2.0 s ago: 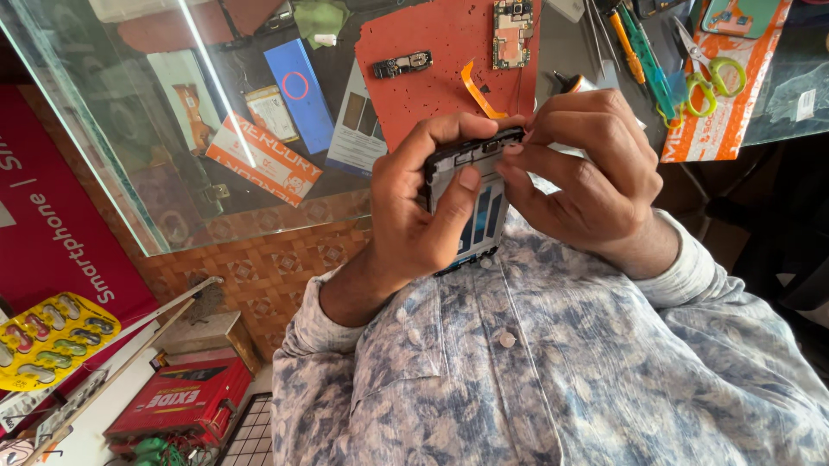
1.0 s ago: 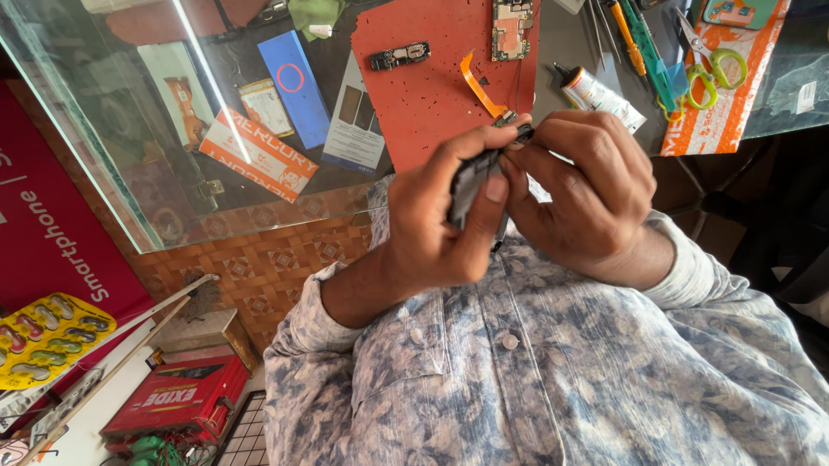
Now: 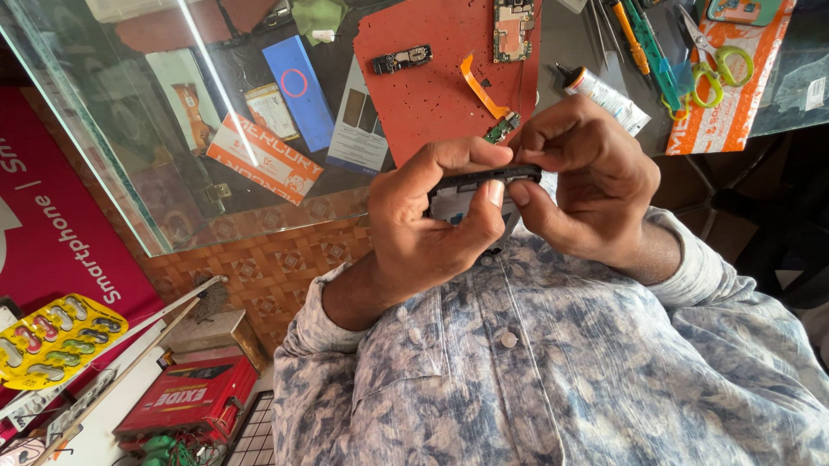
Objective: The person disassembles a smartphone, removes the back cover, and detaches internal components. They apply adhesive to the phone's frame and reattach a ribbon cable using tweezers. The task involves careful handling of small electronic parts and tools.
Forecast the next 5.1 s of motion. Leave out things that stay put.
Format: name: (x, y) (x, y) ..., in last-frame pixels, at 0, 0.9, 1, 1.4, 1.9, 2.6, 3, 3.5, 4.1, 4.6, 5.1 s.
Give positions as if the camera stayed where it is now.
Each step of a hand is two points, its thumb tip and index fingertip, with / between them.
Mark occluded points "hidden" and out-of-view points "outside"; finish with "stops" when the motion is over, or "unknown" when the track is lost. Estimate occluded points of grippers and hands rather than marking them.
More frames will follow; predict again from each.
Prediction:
smartphone frame: (479, 205) (434, 162) (443, 174) (426, 167) (401, 162) (404, 143) (474, 177) (483, 186) (484, 188) (486, 191) (490, 194)
phone motherboard with copper shield: (513, 30) (513, 30) (511, 27) (510, 23) (506, 21) (529, 81) (517, 151) (476, 162) (474, 164) (476, 170) (487, 172)
left hand: (492, 185)/(493, 150) (424, 163)/(408, 110) (450, 201)/(458, 159) (481, 214)/(507, 182) (438, 190)/(444, 159) (386, 131)/(348, 77) (465, 158)/(428, 90) (465, 184)/(445, 114) (470, 176)/(454, 110) (469, 176)/(456, 116) (474, 176)/(459, 122)
right hand: (514, 186)/(543, 167) (512, 61)/outside (516, 68)/(543, 6) (511, 65)/(546, 20) (513, 61)/(548, 24) (539, 79)/(558, 100) (553, 138)/(587, 90) (524, 152)/(549, 117) (519, 154)/(545, 126) (523, 144)/(544, 118) (528, 166)/(549, 158)

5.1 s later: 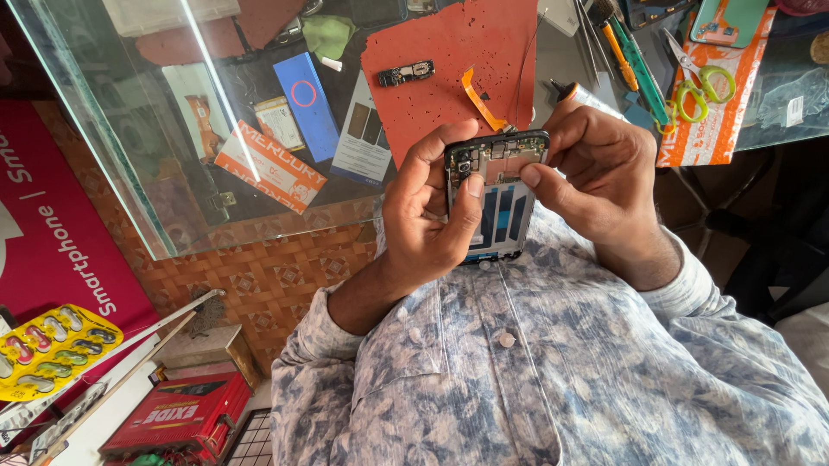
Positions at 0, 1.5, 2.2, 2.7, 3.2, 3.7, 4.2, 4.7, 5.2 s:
smartphone frame: (494, 197) (503, 186) (401, 141) (417, 123) (465, 131) (475, 172) (429, 179) (430, 182) (449, 182)
phone motherboard with copper shield: (496, 160) (508, 171) (379, 96) (372, 83) (402, 155) (450, 232) (432, 235) stops
left hand: (479, 179)/(466, 128) (501, 187)/(492, 150) (376, 105)/(367, 85) (372, 99)/(357, 86) (426, 166)/(393, 104) (480, 195)/(454, 88) (415, 134)/(397, 106) (411, 130)/(415, 100) (449, 138)/(449, 102)
right hand: (530, 171)/(549, 165) (514, 166)/(536, 143) (498, 150)/(533, 136) (501, 128)/(533, 116) (545, 117)/(540, 79) (547, 107)/(509, 99) (527, 135)/(534, 120) (558, 83)/(563, 85) (606, 41)/(616, 33)

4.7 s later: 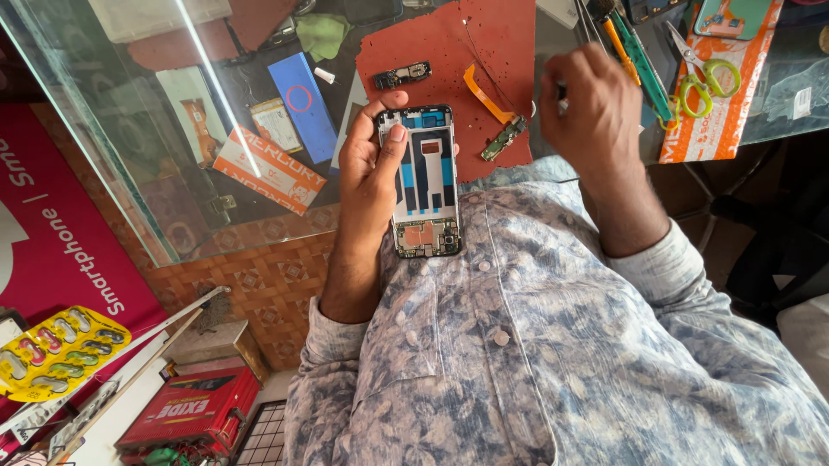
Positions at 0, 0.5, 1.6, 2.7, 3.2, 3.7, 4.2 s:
smartphone frame: (422, 181) (441, 182) (448, 180) stops
metal tweezers: (592, 26) hidden (579, 147) (561, 144) (562, 150) (563, 157) (559, 158)
left hand: (401, 129)/(404, 97) (439, 137)/(439, 99) (450, 133)/(452, 95) stops
right hand: (553, 74)/(557, 77) (602, 29)/(612, 21) (538, 145)/(565, 135) (534, 132)/(551, 122) (544, 139)/(529, 131) (542, 142)/(534, 146) (538, 143)/(529, 148)

